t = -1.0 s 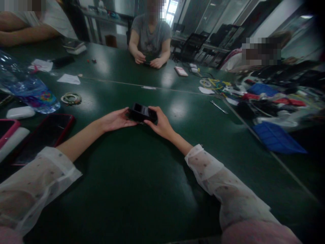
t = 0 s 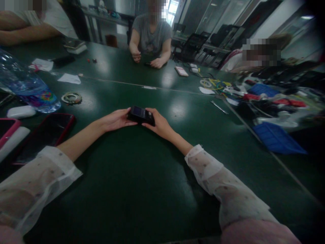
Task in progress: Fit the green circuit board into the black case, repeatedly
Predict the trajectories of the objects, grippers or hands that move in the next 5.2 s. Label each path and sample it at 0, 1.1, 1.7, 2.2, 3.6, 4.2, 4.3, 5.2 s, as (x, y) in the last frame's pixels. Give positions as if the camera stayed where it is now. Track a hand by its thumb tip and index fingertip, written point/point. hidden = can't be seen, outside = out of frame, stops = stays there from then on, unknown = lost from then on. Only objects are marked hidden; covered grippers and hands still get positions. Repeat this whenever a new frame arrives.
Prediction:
black plastic case: (142, 116) (142, 115) (142, 116) (142, 115) (151, 106) (155, 107) stops
left hand: (131, 109)/(136, 110) (128, 104)/(135, 108) (132, 110)/(137, 108) (131, 107)/(136, 108) (131, 115)/(137, 110) (132, 117)/(138, 111) (132, 116)/(138, 111) (132, 110)/(138, 110)
right hand: (143, 125)/(145, 110) (144, 124)/(148, 112) (144, 124)/(148, 112) (144, 124)/(147, 110) (151, 114)/(155, 103) (155, 114)/(160, 104) stops

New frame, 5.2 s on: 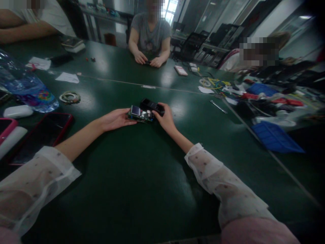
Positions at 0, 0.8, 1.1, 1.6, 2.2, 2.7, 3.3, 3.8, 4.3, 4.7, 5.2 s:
black plastic case: (152, 108) (152, 108) (152, 108) (152, 108) (156, 102) (148, 106) (144, 108) (141, 113) (142, 115) stops
left hand: (131, 110)/(137, 110) (131, 108)/(136, 109) (131, 109)/(136, 110) (132, 111)/(137, 109) (131, 109)/(137, 110) (130, 109)/(136, 109) (129, 108)/(136, 107) (128, 105)/(135, 109) (131, 112)/(134, 108) (130, 112)/(135, 107) (129, 116)/(136, 107)
right hand: (153, 112)/(157, 104) (155, 114)/(157, 104) (154, 114)/(157, 104) (154, 114)/(157, 104) (156, 108)/(162, 100) (152, 111)/(154, 100) (148, 116)/(151, 102) (145, 121)/(147, 108) (144, 124)/(146, 111) (147, 121)/(144, 112) (148, 124)/(145, 111)

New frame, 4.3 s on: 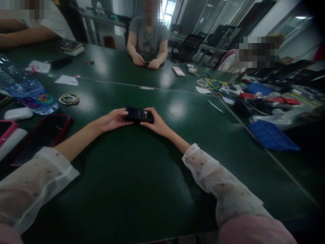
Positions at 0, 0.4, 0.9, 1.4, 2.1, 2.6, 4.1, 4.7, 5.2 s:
green circuit board with small screen: (138, 116) (137, 115) (138, 117) (138, 115) (140, 109) (139, 114) (137, 115) stops
black plastic case: (140, 115) (138, 115) (139, 117) (139, 115) (142, 109) (140, 113) (138, 115) stops
left hand: (128, 113)/(132, 109) (127, 113)/(133, 108) (127, 117)/(133, 108) (128, 112)/(133, 108) (129, 116)/(133, 107) (130, 125)/(131, 110) (128, 120)/(131, 114) (128, 122)/(130, 115) (129, 123)/(132, 116)
right hand: (141, 125)/(143, 111) (143, 121)/(142, 113) (145, 125)/(142, 112) (145, 123)/(143, 111) (147, 116)/(146, 108) (145, 120)/(144, 110) (143, 121)/(141, 112) (143, 126)/(141, 113) (143, 124)/(142, 114)

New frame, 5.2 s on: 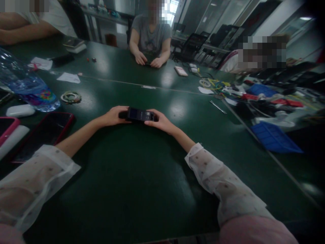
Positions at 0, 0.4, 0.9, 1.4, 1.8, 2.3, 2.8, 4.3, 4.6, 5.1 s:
black plastic case: (141, 115) (142, 114) (142, 113) (143, 114) (155, 101) (156, 106) (156, 108) (161, 101) (153, 103) (143, 111)
right hand: (145, 123)/(144, 113) (145, 122)/(145, 116) (143, 123)/(145, 112) (144, 122)/(147, 112) (156, 108)/(159, 103) (155, 109)/(161, 105) (155, 111)/(161, 106) (161, 107)/(167, 101) (154, 112)/(160, 101) (146, 118)/(151, 103)

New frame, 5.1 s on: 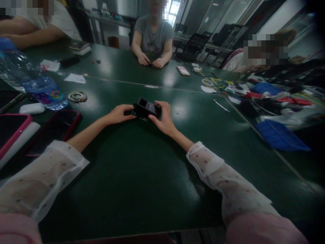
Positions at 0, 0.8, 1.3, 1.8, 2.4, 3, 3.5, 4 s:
black plastic case: (147, 109) (144, 113) (144, 113) (144, 111) (146, 109) (150, 105) (158, 99) (159, 104)
right hand: (150, 115)/(154, 101) (145, 123)/(147, 104) (146, 122)/(146, 105) (147, 120)/(147, 104) (149, 118)/(150, 102) (152, 114)/(156, 99) (159, 109)/(167, 94) (161, 112)/(165, 100)

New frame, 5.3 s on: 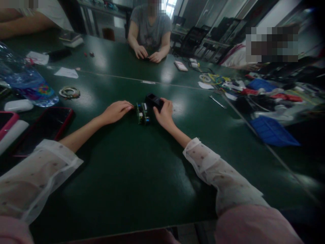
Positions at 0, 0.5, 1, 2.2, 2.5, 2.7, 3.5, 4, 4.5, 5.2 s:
green circuit board with small screen: (143, 114) (143, 114) (143, 114) (140, 111) (141, 111) (140, 111) (132, 99) (133, 100) (140, 105) (155, 96)
black plastic case: (154, 103) (155, 103) (154, 103) (157, 101) (154, 102) (152, 105) (149, 109) (152, 112) (149, 113) (144, 113)
left hand: (131, 108)/(134, 109) (136, 117)/(134, 98) (140, 125)/(139, 101) (140, 125)/(137, 99) (139, 125)/(136, 100) (139, 125)/(136, 100) (136, 112)/(125, 90) (138, 115)/(124, 86) (143, 124)/(130, 89) (140, 117)/(140, 102)
right hand: (156, 108)/(160, 98) (158, 108)/(160, 98) (157, 108)/(159, 98) (162, 100)/(162, 100) (161, 101)/(160, 101) (161, 100)/(158, 103) (152, 107)/(150, 104) (161, 100)/(157, 98) (134, 114)/(141, 93) (158, 95)/(154, 95)

